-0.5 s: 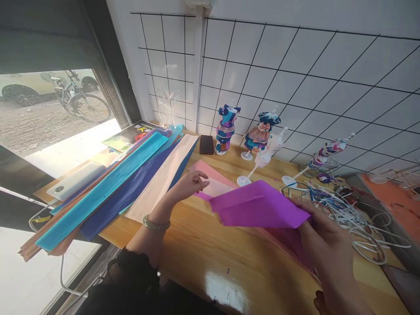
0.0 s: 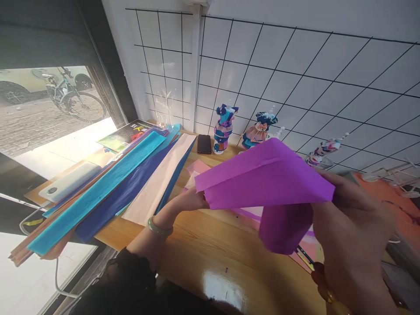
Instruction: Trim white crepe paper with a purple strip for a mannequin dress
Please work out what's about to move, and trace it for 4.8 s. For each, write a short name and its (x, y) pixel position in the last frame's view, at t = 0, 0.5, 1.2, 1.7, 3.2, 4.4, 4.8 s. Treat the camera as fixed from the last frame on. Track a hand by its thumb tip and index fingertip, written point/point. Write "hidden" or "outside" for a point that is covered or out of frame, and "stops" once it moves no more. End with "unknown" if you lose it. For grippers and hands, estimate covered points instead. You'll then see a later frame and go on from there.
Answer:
wide purple crepe paper sheet: (272, 179) (198, 164) (152, 155) (156, 168) (154, 183) stops
black and yellow scissors: (307, 260) (307, 260) (307, 260) (304, 252) hidden hidden hidden
left hand: (217, 210)/(219, 198) (214, 192)/(219, 180) (166, 162)/(167, 155) (168, 169)/(155, 156) (220, 207)/(217, 206) (217, 202)/(221, 200) (219, 201)/(218, 205)
right hand: (306, 187)/(304, 171) (218, 158)/(215, 149) (247, 218)/(243, 210) (304, 256)/(302, 250) (296, 233)/(290, 226) (304, 243)/(298, 238) (307, 244)/(307, 248)

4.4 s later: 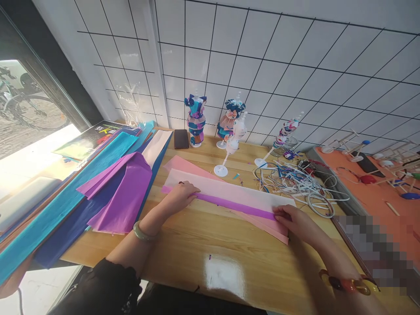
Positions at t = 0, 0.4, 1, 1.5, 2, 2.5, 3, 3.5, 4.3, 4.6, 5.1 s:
narrow purple crepe paper strip: (224, 203) (224, 203) (234, 231) (229, 230) (221, 231) stops
white crepe paper sheet: (228, 192) (228, 192) (228, 192) (226, 194) (223, 195) (235, 225) (231, 220) (233, 216) (241, 208) (240, 214) (236, 210)
pink crepe paper sheet: (211, 177) (211, 177) (211, 177) (211, 177) (211, 177) (211, 177) (227, 194) (224, 182) stops
left hand: (197, 196)/(201, 193) (197, 194)/(198, 198) (191, 209)/(194, 203) (196, 200)/(192, 201) (200, 197)/(204, 181) (205, 201)/(209, 201) (205, 200)/(207, 203) (204, 200)/(207, 202) (190, 186)/(194, 186) (182, 184)/(183, 180) (178, 181)/(183, 175)
right hand: (277, 217)/(273, 214) (279, 218)/(280, 221) (289, 235)/(283, 234) (264, 195)/(259, 193) (269, 219)/(263, 221) (259, 244)/(257, 252) (261, 204)/(256, 204) (257, 178)/(254, 178) (282, 221)/(282, 226) (293, 222)/(293, 230) (290, 220)/(288, 217)

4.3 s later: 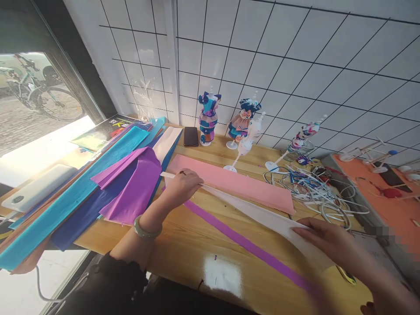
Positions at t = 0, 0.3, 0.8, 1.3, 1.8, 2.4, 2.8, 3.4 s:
narrow purple crepe paper strip: (234, 236) (234, 236) (234, 236) (237, 236) (237, 235) (240, 232) (246, 235) (242, 230)
white crepe paper sheet: (253, 212) (251, 217) (246, 212) stops
left hand: (200, 184)/(203, 185) (191, 181)/(193, 177) (187, 178)/(192, 172) (210, 196)/(209, 195) (224, 234)/(219, 225) (224, 236)/(219, 224) (225, 232)/(220, 227) (213, 224)/(212, 223)
right hand: (294, 229)/(294, 233) (307, 231)/(305, 239) (302, 228)/(299, 225) (269, 258)/(268, 264) (275, 254)/(271, 258) (286, 246)/(279, 240) (288, 247)/(281, 242) (297, 250)/(292, 244)

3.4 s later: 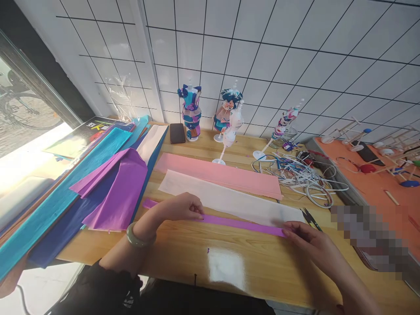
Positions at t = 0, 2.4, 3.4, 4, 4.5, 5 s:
narrow purple crepe paper strip: (226, 222) (225, 212) stops
left hand: (202, 219)/(202, 218) (162, 188)/(163, 183) (164, 187)/(163, 183) (163, 188)/(163, 184) (163, 190)/(160, 186) (191, 186)/(191, 183)
right hand: (284, 233)/(281, 227) (299, 236)/(295, 231) (306, 237)/(306, 226) (307, 238)/(305, 228) (310, 236)/(307, 227) (295, 217)/(294, 212)

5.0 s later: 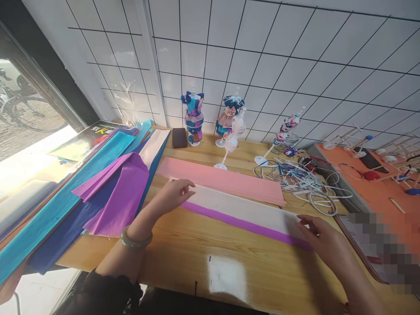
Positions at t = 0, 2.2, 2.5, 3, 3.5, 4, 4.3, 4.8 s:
narrow purple crepe paper strip: (230, 220) (221, 215) stops
white crepe paper sheet: (232, 207) (251, 208) stops
thin white tape roll: (323, 203) hidden (285, 212) (232, 195) (214, 198) (222, 192) stops
left hand: (193, 192)/(194, 188) (203, 207)/(205, 207) (204, 207)/(204, 208) (210, 200)/(213, 195) (210, 204)/(215, 209) (199, 188)/(201, 188) (202, 191)/(203, 197) (202, 195)/(202, 205)

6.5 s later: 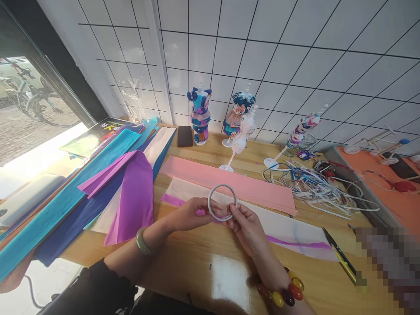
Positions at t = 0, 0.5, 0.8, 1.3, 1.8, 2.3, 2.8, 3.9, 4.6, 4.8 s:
thin white tape roll: (222, 203) (221, 201) (222, 202) (230, 207) (225, 210) (227, 208) (239, 204) (213, 215) (213, 217) (214, 218)
left hand: (219, 221)/(224, 215) (213, 200)/(214, 205) (212, 198)/(217, 198) (216, 215)/(225, 213) (220, 223)/(218, 224) (212, 200)/(217, 203) (199, 186)/(203, 200) (205, 203)/(202, 213) (208, 193)/(211, 209) (209, 194)/(214, 209)
right hand: (232, 207)/(228, 211) (235, 205)/(229, 208) (237, 207)/(231, 211) (243, 203)/(241, 203) (238, 205)/(234, 205) (241, 205)/(239, 203) (240, 208)/(239, 204) (225, 218)/(223, 209) (228, 217)/(225, 201) (229, 219)/(226, 201)

